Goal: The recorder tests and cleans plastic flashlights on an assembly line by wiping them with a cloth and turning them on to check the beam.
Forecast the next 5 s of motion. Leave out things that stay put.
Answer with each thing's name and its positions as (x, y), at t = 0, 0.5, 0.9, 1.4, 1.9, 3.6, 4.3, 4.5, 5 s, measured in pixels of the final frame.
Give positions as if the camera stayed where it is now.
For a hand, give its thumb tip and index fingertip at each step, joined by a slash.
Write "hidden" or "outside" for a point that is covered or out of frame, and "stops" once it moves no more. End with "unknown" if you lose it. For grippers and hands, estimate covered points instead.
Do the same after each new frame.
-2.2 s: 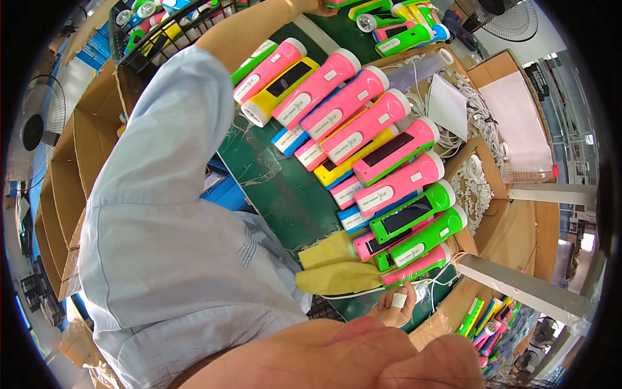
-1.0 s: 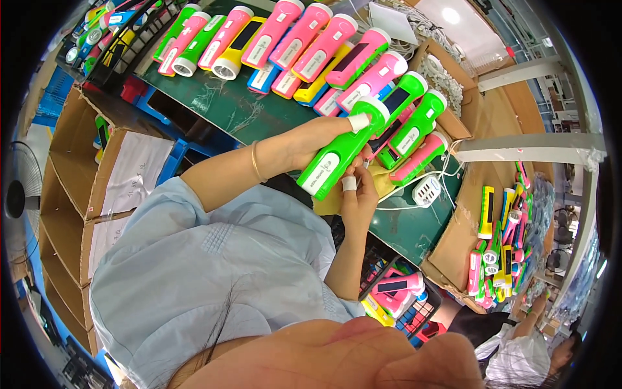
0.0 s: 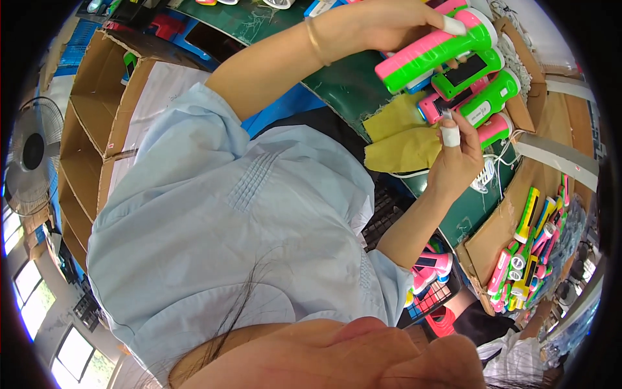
green and pink flashlight: (435, 51) (433, 77) (433, 75) (406, 67) (413, 72) (439, 86) hidden hidden hidden
white USB charging cable: (447, 117) (430, 100) (434, 99) (440, 162) (427, 122) (439, 111) (491, 172) (490, 162) (466, 148)
left hand: (472, 29)/(462, 41) (467, 66)/(463, 64) (469, 55)/(469, 54) (385, 2)/(442, 46) (440, 52)/(442, 59) (425, 117)/(431, 68) unknown
right hand: (446, 119)/(449, 114) (439, 108)/(442, 100) (439, 108)/(444, 98) (363, 169)/(361, 155) (415, 124)/(417, 110) (443, 109)/(432, 116) (494, 183)/(478, 177) (475, 175)/(489, 157) (463, 146)/(457, 136)

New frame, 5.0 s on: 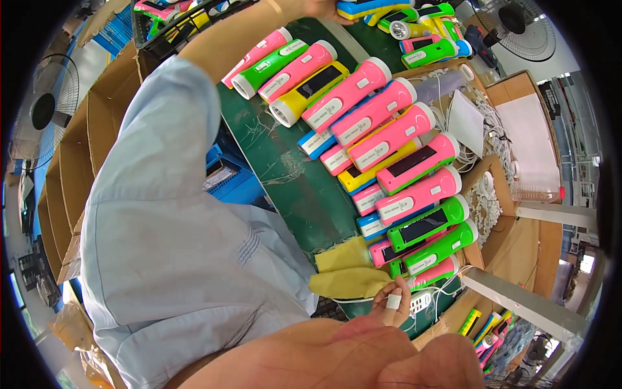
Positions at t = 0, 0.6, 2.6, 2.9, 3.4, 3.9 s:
yellow flashlight with blue back: (367, 7) (359, 288) (363, 238) (361, 250) (351, 236) (357, 238)
white USB charging cable: (403, 282) (353, 307) (370, 304) (378, 312) (370, 272) (372, 253)
left hand: outside (337, 257)/(346, 262) (384, 182)/(406, 214) (352, 223)/(398, 240) (368, 254)/(373, 219) (351, 261)/(372, 214)
right hand: (400, 281)/(398, 270) (410, 294)/(404, 286) (307, 286)/(312, 280) (318, 264)/(357, 259) (364, 279)/(356, 275) (369, 264)/(363, 267)

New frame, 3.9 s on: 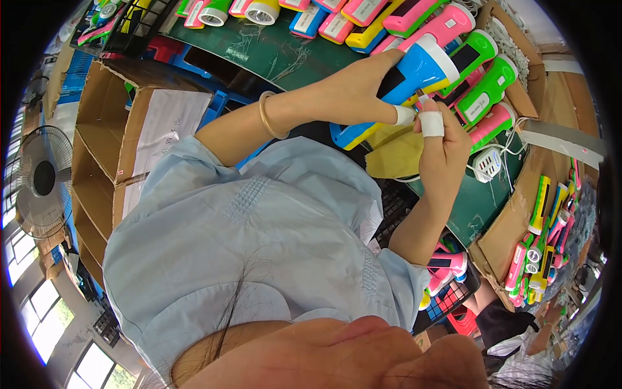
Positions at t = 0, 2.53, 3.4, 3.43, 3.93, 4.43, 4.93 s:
blue flashlight with yellow back: hidden (418, 157) (388, 108) (388, 109) (425, 29) (423, 71) (385, 70)
white USB charging cable: (422, 96) (416, 180) (449, 142) (451, 144) (462, 136) (422, 96) (435, 163)
left hand: (403, 117)/(404, 65) (374, 113)/(385, 127) (422, 83)/(428, 101) (419, 86)/(424, 101) (426, 43)/outside (445, 60)/(440, 69) (362, 7)/(427, 49)
right hand: (424, 107)/(418, 118) (461, 133)/(455, 129) (428, 147)/(425, 136) (433, 147)/(429, 136) (459, 140)/(457, 127) (428, 104)/(432, 94) (355, 173)/(355, 159)

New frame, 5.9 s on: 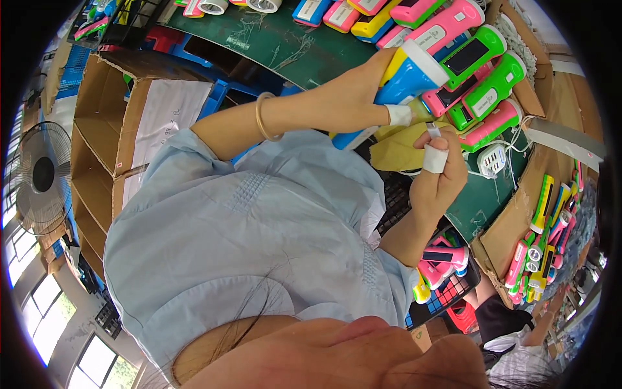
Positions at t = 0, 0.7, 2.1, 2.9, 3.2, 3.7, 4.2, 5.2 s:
blue flashlight with yellow back: (397, 92) (400, 82) (398, 81) (532, 212) stops
blue and green flashlight: hidden hidden hidden hidden hidden (405, 115) (390, 122) (437, 15)
white USB charging cable: (432, 130) (417, 96) (454, 161) (481, 157) (510, 158) (460, 74) (459, 101) (462, 120)
left hand: (410, 120)/(406, 60) (399, 108)/(399, 59) (383, 1)/(433, 35) outside outside (389, 122)/(391, 127) (420, 119)/(419, 122) outside
right hand: (431, 134)/(425, 139) (417, 99)/(421, 112) (398, 103)/(419, 93) (530, 216)/(532, 214) (512, 177)/(516, 166) (435, 93)/(444, 76) (446, 108)/(459, 99) (458, 125)/(463, 112)

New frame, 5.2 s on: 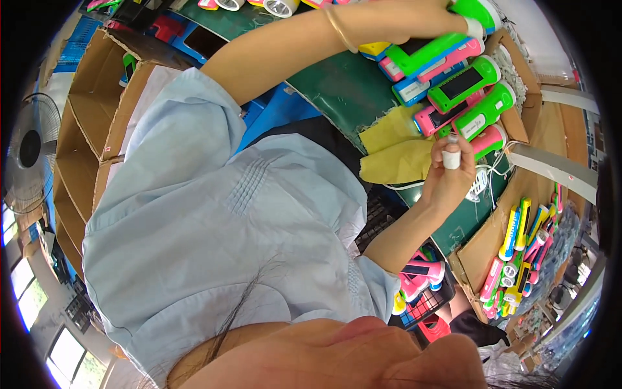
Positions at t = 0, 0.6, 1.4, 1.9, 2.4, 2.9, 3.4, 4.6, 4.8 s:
blue and green flashlight: (442, 41) (424, 83) (424, 87) (402, 89) (400, 80) (406, 94) (413, 88) (531, 224) (525, 235)
white USB charging cable: (452, 139) (419, 118) (381, 160) (439, 177) (423, 139) (437, 118) (425, 106) (441, 182) (457, 182)
left hand: (459, 26)/outside (463, 60)/(456, 70) (452, 49)/(453, 65) (374, 21)/(439, 73) (426, 76)/(425, 72) (416, 127)/(423, 82) (405, 115)/(416, 65) outside outside
right hand: (448, 143)/(454, 132) (417, 130)/(423, 120) (388, 161)/(392, 151) (350, 146)/(379, 124) (419, 142)/(410, 137) (436, 128)/(425, 130) (422, 108)/(424, 123) (515, 214)/(510, 215) (518, 236)/(519, 241)

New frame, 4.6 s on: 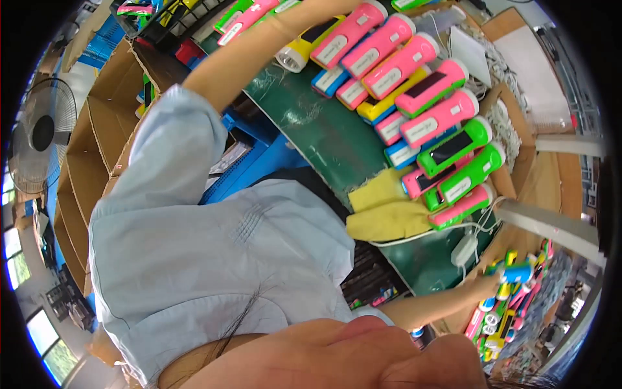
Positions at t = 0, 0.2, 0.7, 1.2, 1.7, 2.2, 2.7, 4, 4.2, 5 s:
yellow and green flashlight: hidden hidden outside (421, 219) (396, 176) (432, 108) (425, 137) (386, 183) (395, 167) (409, 161)
white USB charging cable: (428, 234) (444, 234) (450, 218) (400, 242) (415, 238) (442, 207) (420, 170) (407, 217) (410, 213) (406, 185)
left hand: outside outside outside/(364, 0) (380, 183)/(389, 197) (428, 158)/(427, 176) (450, 114)/(442, 70) (452, 125)/(449, 134) (374, 217)/(393, 158) (388, 201)/(396, 151) (398, 191)/(403, 139)
right hand: (497, 265)/(493, 266) (501, 285)/(503, 290) (455, 213)/(462, 198) (474, 227)/(470, 213) (398, 204)/(405, 192) (439, 209)/(437, 199) (422, 178)/(431, 173) (405, 222)/(397, 217) (408, 218)/(399, 218) (403, 185)/(405, 193)

